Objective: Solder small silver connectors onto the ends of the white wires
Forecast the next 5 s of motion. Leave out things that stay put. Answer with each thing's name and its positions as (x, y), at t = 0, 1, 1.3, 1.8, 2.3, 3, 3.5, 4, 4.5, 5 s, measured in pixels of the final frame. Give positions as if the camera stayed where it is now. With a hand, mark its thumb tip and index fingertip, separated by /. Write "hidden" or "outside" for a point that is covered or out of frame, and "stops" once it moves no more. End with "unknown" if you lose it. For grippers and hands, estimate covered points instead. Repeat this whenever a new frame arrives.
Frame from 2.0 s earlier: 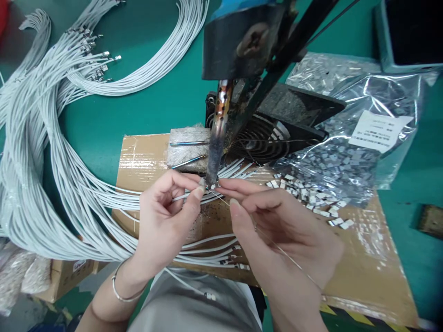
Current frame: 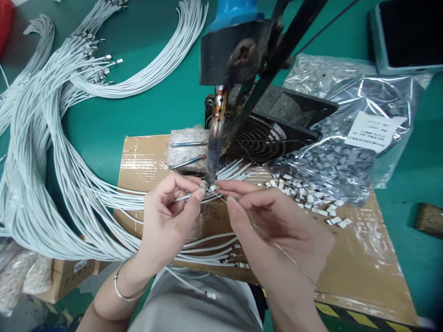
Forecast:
white wire with silver connector: (182, 198) (181, 197) (181, 197) (181, 198) (181, 198) (182, 198) (182, 198) (182, 199) (189, 221) (191, 245)
thin solder wire: (274, 243) (271, 242) (271, 242) (271, 241) (270, 241) (269, 243) (267, 243) (267, 246) (355, 229) (349, 245)
left hand: (207, 192)/(202, 196) (209, 191)/(201, 194) (208, 193)/(202, 196) (207, 192)/(202, 195) (207, 192)/(203, 195) (208, 194)/(203, 196) (205, 190)/(205, 197) (206, 193)/(204, 198) (210, 218)/(209, 223) (208, 243)/(207, 249)
right hand: (227, 199)/(233, 213) (228, 198)/(232, 213) (227, 200)/(232, 213) (227, 200)/(229, 211) (224, 202)/(229, 211) (227, 199)/(227, 211) (223, 203)/(223, 210) (222, 206)/(225, 214) (428, 222)/(319, 204) (401, 227)/(302, 216)

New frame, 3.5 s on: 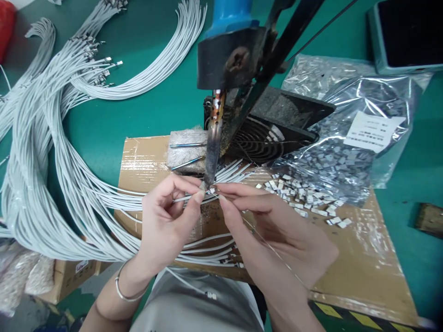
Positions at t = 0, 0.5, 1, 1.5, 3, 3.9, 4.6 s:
white wire with silver connector: (182, 199) (182, 200) (189, 222) (191, 247) (216, 250) stops
white wire: hidden hidden hidden hidden (200, 251) (189, 238) (194, 242)
thin solder wire: (266, 243) (266, 247) (354, 229) (348, 245) (294, 257) (276, 269) (282, 285)
small silver connector: hidden hidden hidden hidden (243, 208) (216, 233) (218, 243)
left hand: (205, 191)/(204, 198) (206, 194)/(204, 199) (210, 218)/(208, 224) (208, 243)/(207, 249) (220, 249)/(214, 252) (214, 231)/(208, 243) (218, 239)/(206, 249)
right hand: (222, 204)/(222, 210) (222, 207)/(224, 214) (425, 222)/(318, 205) (399, 227)/(301, 216) (244, 207)/(244, 210) (219, 233)/(210, 233) (223, 244)/(210, 243)

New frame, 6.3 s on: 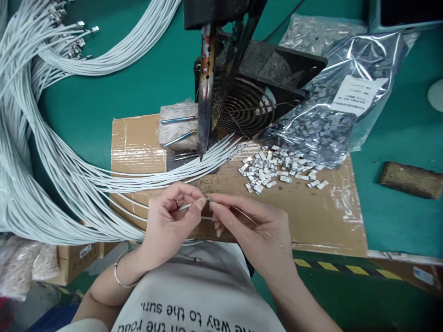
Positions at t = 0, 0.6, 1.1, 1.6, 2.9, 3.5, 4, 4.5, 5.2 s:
white wire: (186, 207) (185, 209) (184, 207) (183, 207) (181, 210) (184, 208) (184, 207) (181, 195) (176, 177)
thin solder wire: (258, 225) (272, 223) (269, 228) (264, 229) (272, 217) (275, 224) (272, 223) (261, 208) (259, 208)
small silver connector: (210, 200) (214, 199) (210, 201) (211, 201) (221, 197) (211, 200) (209, 198) (211, 187) (204, 166)
left hand: (205, 201)/(203, 204) (201, 202)/(202, 207) (201, 202)/(200, 206) (199, 199)/(199, 206) (201, 202)/(198, 208) (201, 200)/(201, 206) (201, 201)/(202, 205) (202, 194)/(200, 196) (198, 171)/(196, 172)
right hand: (211, 203)/(205, 200) (222, 199)/(215, 201) (215, 204)/(210, 203) (222, 203)/(212, 204) (224, 193)/(223, 195) (213, 194)/(209, 193) (212, 195)/(208, 194) (247, 186)/(231, 167) (217, 182)/(223, 189)

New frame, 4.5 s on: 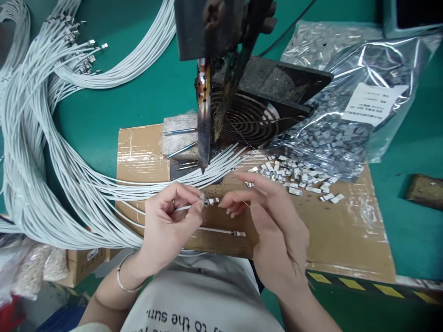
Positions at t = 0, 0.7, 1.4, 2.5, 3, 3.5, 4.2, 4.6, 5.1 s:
white wire: (183, 207) (178, 189) (177, 182) stops
thin solder wire: (267, 226) (263, 226) (264, 214) (264, 216) stops
small silver connector: (214, 200) (206, 179) (206, 171) stops
left hand: (204, 206)/(202, 209) (201, 183)/(198, 185) (201, 175)/(198, 177) (200, 178)/(197, 178) (199, 176)/(196, 180) (201, 179)/(196, 178) stops
right hand: (251, 201)/(234, 180) (220, 195)/(226, 203) (221, 183)/(231, 197) (223, 183)/(231, 200) (221, 183)/(230, 199) (219, 184)/(226, 198) (218, 187)/(225, 200) stops

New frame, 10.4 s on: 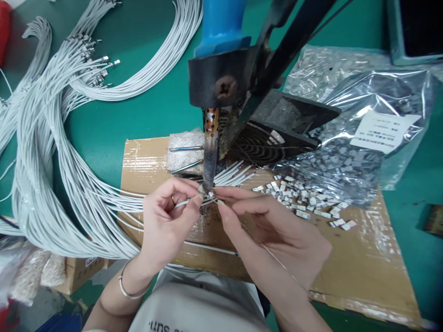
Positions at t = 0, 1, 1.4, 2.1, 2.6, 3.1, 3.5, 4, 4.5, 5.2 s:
white wire: (182, 204) (181, 203) (181, 203) (183, 204) (181, 204) (181, 204) (182, 204) (187, 233) (191, 254) (192, 257)
thin solder wire: (264, 246) (264, 248) (264, 248) (265, 249) (264, 251) (264, 250) (262, 251) (269, 266) (278, 285) (278, 281)
small silver connector: (211, 195) (210, 194) (210, 194) (212, 195) (211, 196) (210, 196) (210, 196) (216, 221) (219, 236) (219, 237)
left hand: (203, 195)/(201, 202) (201, 194)/(199, 202) (200, 194)/(201, 202) (202, 195)/(203, 202) (201, 196)/(202, 204) (201, 195)/(198, 202) (203, 198)/(201, 204) (209, 222)/(207, 229) (210, 245)/(208, 250) (209, 244)/(211, 250)
right hand: (220, 210)/(224, 217) (219, 211)/(226, 218) (219, 211)/(226, 219) (219, 210)/(222, 216) (218, 210)/(221, 217) (219, 208)/(219, 216) (219, 209)/(221, 218) (225, 214)/(224, 230) (225, 227)/(224, 246) (223, 227)/(224, 247)

